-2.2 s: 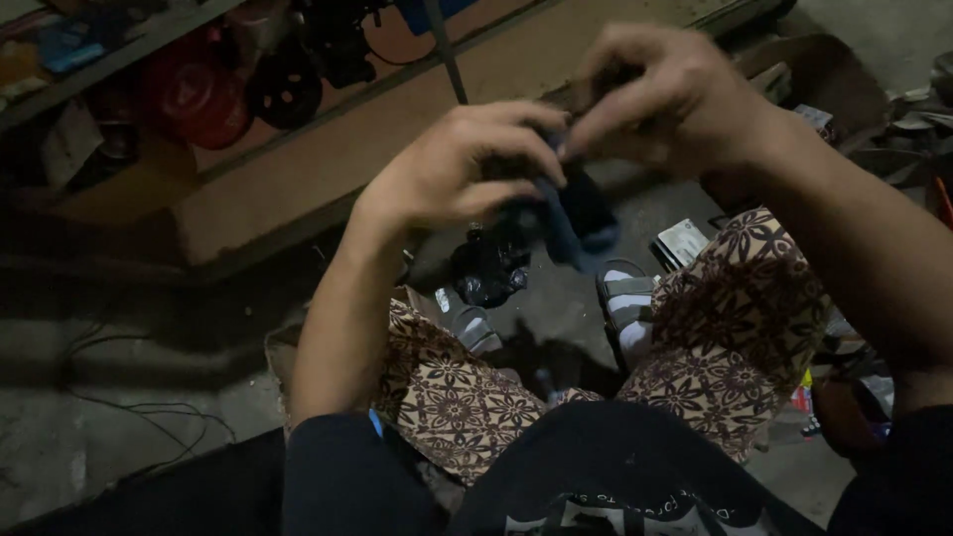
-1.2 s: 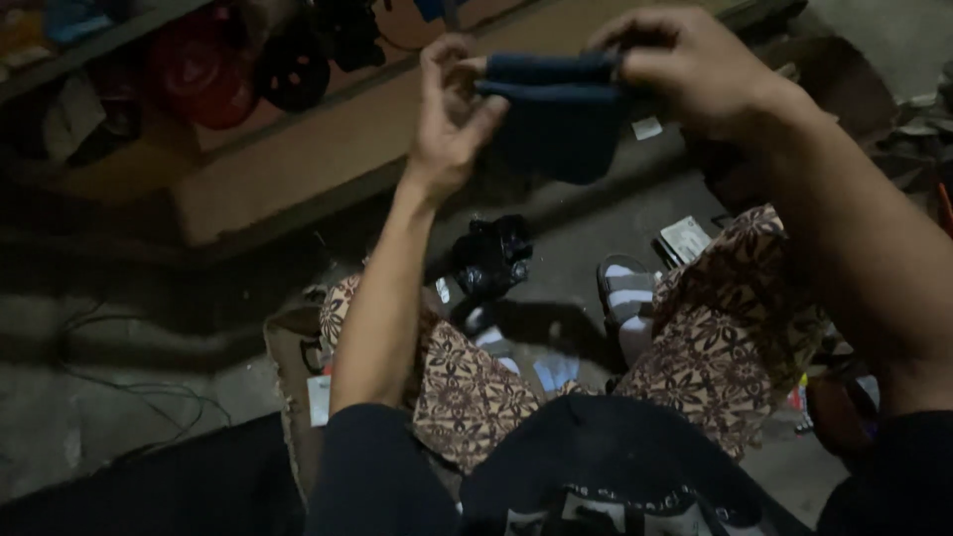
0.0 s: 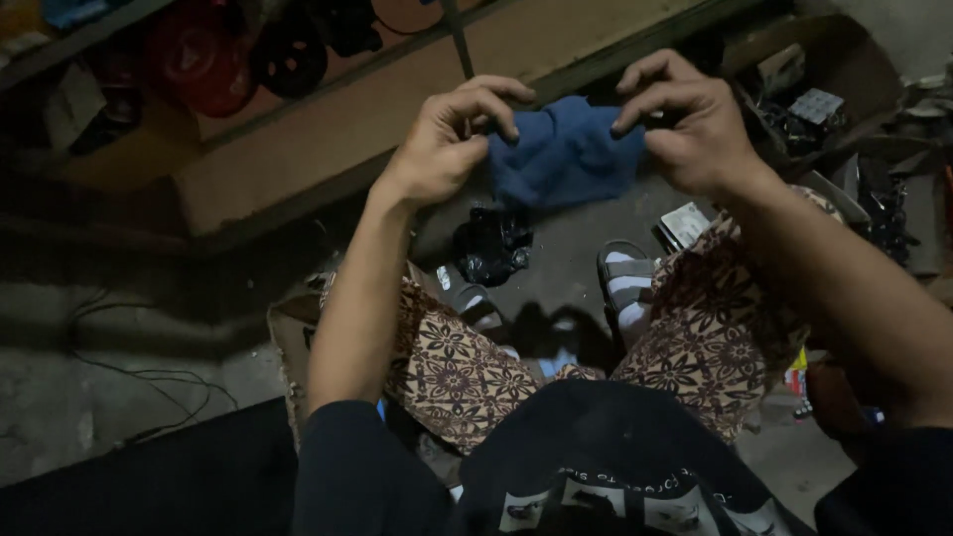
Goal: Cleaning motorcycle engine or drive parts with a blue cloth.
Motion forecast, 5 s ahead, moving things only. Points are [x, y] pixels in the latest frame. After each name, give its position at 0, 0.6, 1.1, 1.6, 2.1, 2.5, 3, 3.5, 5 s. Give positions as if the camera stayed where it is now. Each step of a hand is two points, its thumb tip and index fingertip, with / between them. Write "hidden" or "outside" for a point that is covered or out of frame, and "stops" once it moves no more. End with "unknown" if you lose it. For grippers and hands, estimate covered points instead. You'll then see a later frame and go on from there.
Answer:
blue cloth: [566, 152] [575, 156] [572, 166] [429, 174] [278, 148] [292, 151] [285, 155] [293, 160] [513, 78]
cardboard box of parts with a blister pack: [804, 98] [804, 98] [804, 98] [826, 111] [785, 133] [762, 145] [739, 144] stops
left hand: [480, 146]/[506, 134] [547, 171]/[556, 127] [542, 171]/[540, 138] [409, 168]/[404, 149] [263, 155]/[273, 132] [273, 157]/[284, 134] [260, 163]/[275, 144] [295, 177]/[263, 156] [505, 130]/[474, 78]
right hand: [652, 139]/[626, 134] [651, 181]/[644, 87] [581, 191]/[581, 142] [755, 101]/[788, 71] [732, 193]/[734, 175] [724, 219]/[726, 198] [758, 149]/[756, 135] [729, 161]/[736, 157] [625, 73]/[625, 79]

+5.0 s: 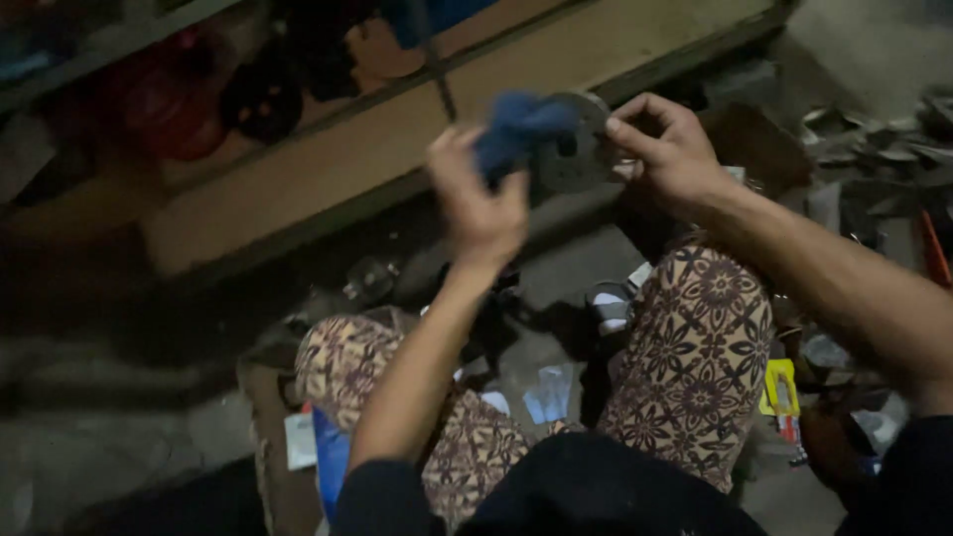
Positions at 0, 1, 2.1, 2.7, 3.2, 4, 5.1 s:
blue cloth: [518, 128] [455, 206] [482, 157] [454, 169] [384, 196] [424, 206] [450, 195]
round metal plate with holes: [573, 143] [447, 222] [480, 222] [432, 221] [379, 209] [408, 204] [424, 218]
left hand: [511, 174]/[482, 128] [397, 204]/[469, 168] [446, 211]/[473, 173] [407, 231]/[415, 172] [339, 209]/[386, 163] [348, 215]/[394, 163] [384, 222]/[409, 174]
right hand: [620, 122]/[621, 127] [466, 210]/[452, 144] [476, 170]/[470, 155] [449, 156]/[456, 124] [381, 241]/[362, 202] [434, 249]/[402, 226] [482, 210]/[447, 183]

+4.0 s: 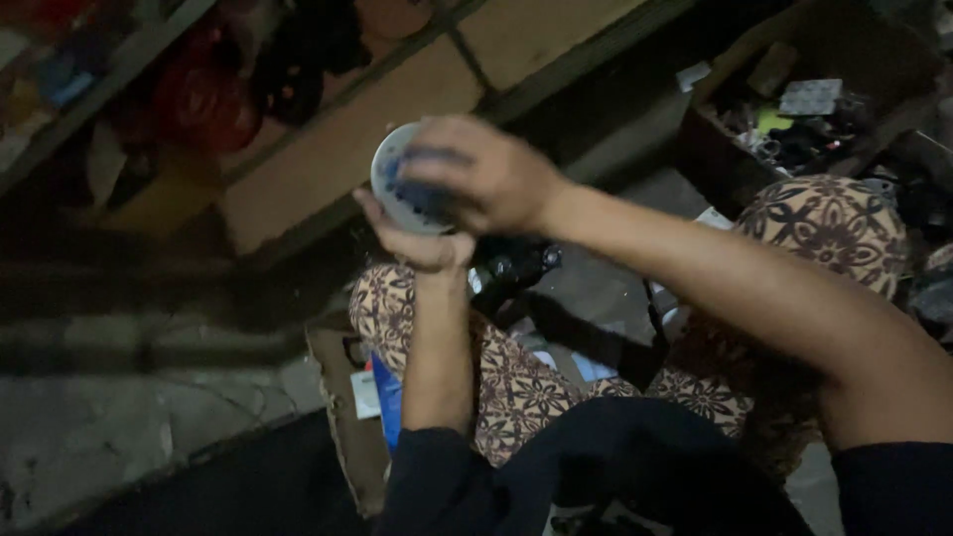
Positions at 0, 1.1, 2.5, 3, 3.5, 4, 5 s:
blue cloth: [426, 179] [455, 163] [482, 158] [436, 183] [462, 209] [444, 197] [491, 219]
round metal plate with holes: [414, 179] [432, 191] [421, 202] [441, 200] [439, 195] [437, 195] [476, 219]
left hand: [355, 199]/[393, 138] [391, 201]/[410, 146] [366, 205]/[405, 144] [386, 187]/[431, 148] [395, 182]/[431, 146] [395, 189]/[422, 149] [446, 183]/[475, 174]
right hand: [444, 222]/[405, 204] [491, 172]/[449, 150] [511, 179]/[477, 145] [466, 201]/[432, 176] [493, 213]/[456, 188] [463, 218]/[440, 185] [528, 225]/[475, 213]

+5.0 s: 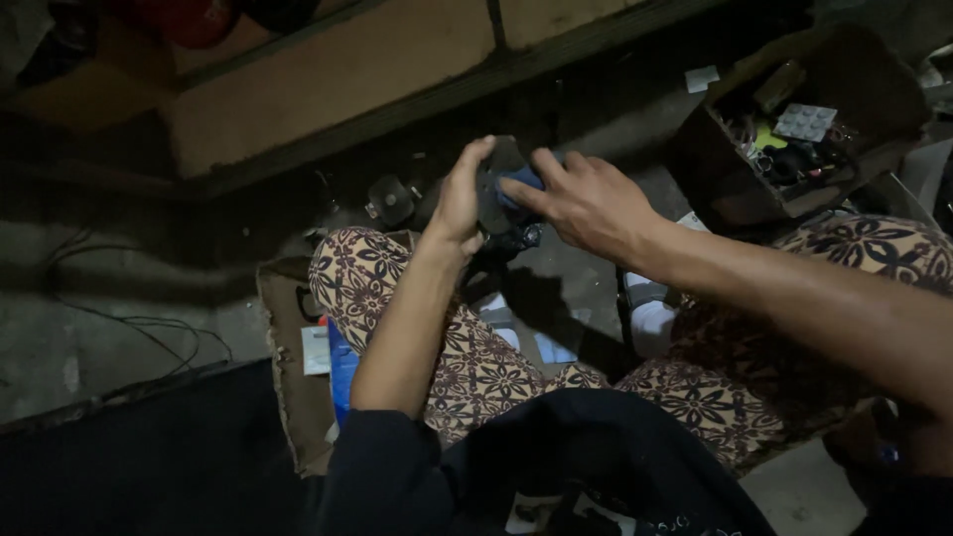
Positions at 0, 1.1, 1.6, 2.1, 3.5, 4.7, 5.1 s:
blue cloth: [520, 189] [551, 228] [585, 111] [554, 107] [573, 122] [595, 83] [598, 105]
round metal plate with holes: [502, 186] [526, 152] [493, 154] [527, 176] [543, 141] [554, 137] [539, 131]
left hand: [481, 139]/[512, 138] [525, 171]/[527, 125] [448, 122]/[507, 103] [490, 143]/[532, 106] [540, 150]/[527, 131] [543, 150]/[538, 162] [500, 148]/[519, 129]
right hand: [555, 205]/[505, 179] [553, 226]/[535, 206] [588, 155]/[571, 100] [568, 127]/[555, 65] [559, 98]/[565, 98] [593, 63]/[584, 71] [599, 78]/[595, 63]

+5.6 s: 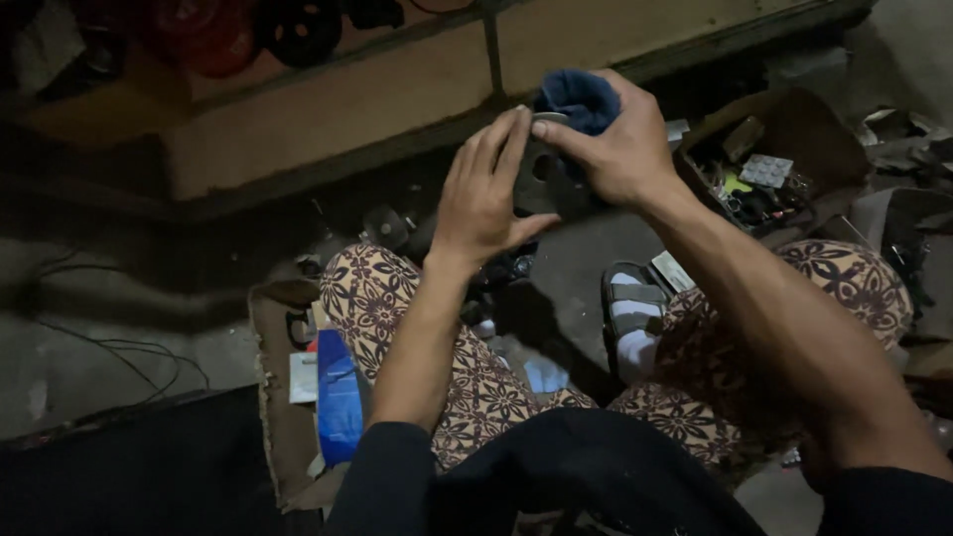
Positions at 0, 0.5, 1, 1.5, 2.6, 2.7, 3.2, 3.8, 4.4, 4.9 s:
blue cloth: [581, 104] [559, 135] [551, 146] [613, 138] [497, 169] [498, 180] [496, 161] [533, 151] [534, 187] [513, 170]
round metal plate with holes: [545, 156] [530, 169] [528, 176] [527, 197] [489, 166] [496, 173] [501, 200] [519, 199] [479, 158] [503, 165]
left hand: [548, 223]/[526, 116] [556, 207]/[494, 112] [534, 197]/[523, 138] [506, 202]/[530, 158] [441, 168]/[500, 142] [443, 170]/[501, 144] [469, 183]/[509, 156] [492, 181]/[531, 143] [441, 178]/[495, 109] [462, 201]/[520, 144]
right hand: [541, 128]/[559, 88] [543, 136]/[549, 95] [539, 157]/[549, 104] [612, 129]/[615, 87] [517, 216]/[493, 170] [519, 215]/[502, 174] [530, 177]/[518, 146] [548, 151]/[546, 124] [534, 217]/[527, 177] [529, 205]/[521, 157]

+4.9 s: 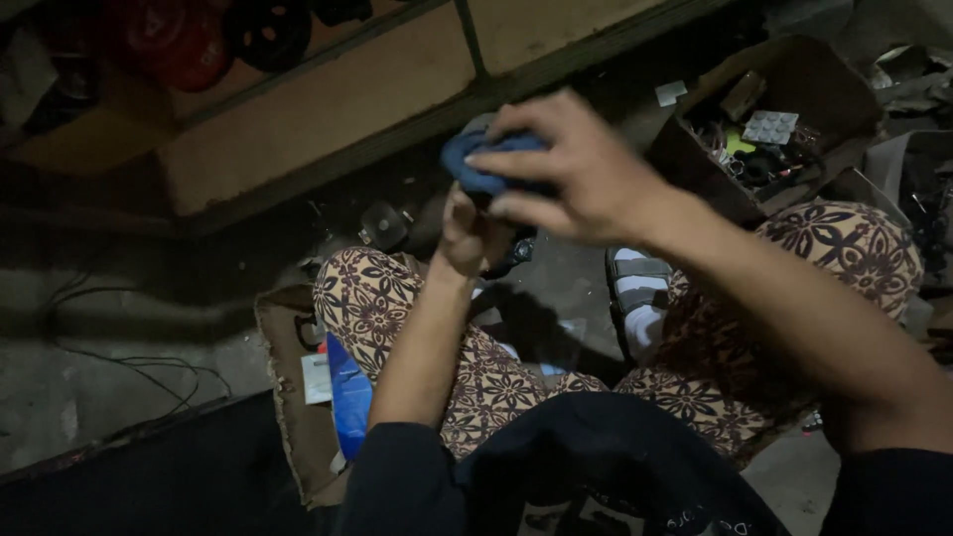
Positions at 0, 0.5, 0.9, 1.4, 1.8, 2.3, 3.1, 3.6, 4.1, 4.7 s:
blue cloth: [485, 161] [515, 163] [513, 159] [507, 165] [543, 124] [481, 187] [542, 156] [518, 174] [549, 164] [528, 191]
round metal plate with holes: [479, 156] [490, 165] [516, 200] [508, 192] [495, 160] [458, 149] [420, 172] [468, 176] [480, 193] [530, 237]
left hand: [442, 197]/[496, 133] [484, 218]/[482, 115] [496, 227]/[515, 153] [494, 223]/[510, 132] [486, 197]/[477, 112] [417, 186]/[433, 107] [354, 206]/[407, 108] [406, 173]/[457, 117] [420, 176]/[485, 126] [479, 169]/[561, 190]
right hand: [506, 194]/[492, 147] [528, 221]/[510, 165] [537, 183]/[517, 146] [539, 182]/[516, 146] [547, 144]/[546, 105] [514, 218]/[491, 176] [541, 175]/[530, 140] [523, 173]/[507, 140] [544, 125]/[542, 111] [537, 197]/[517, 172]

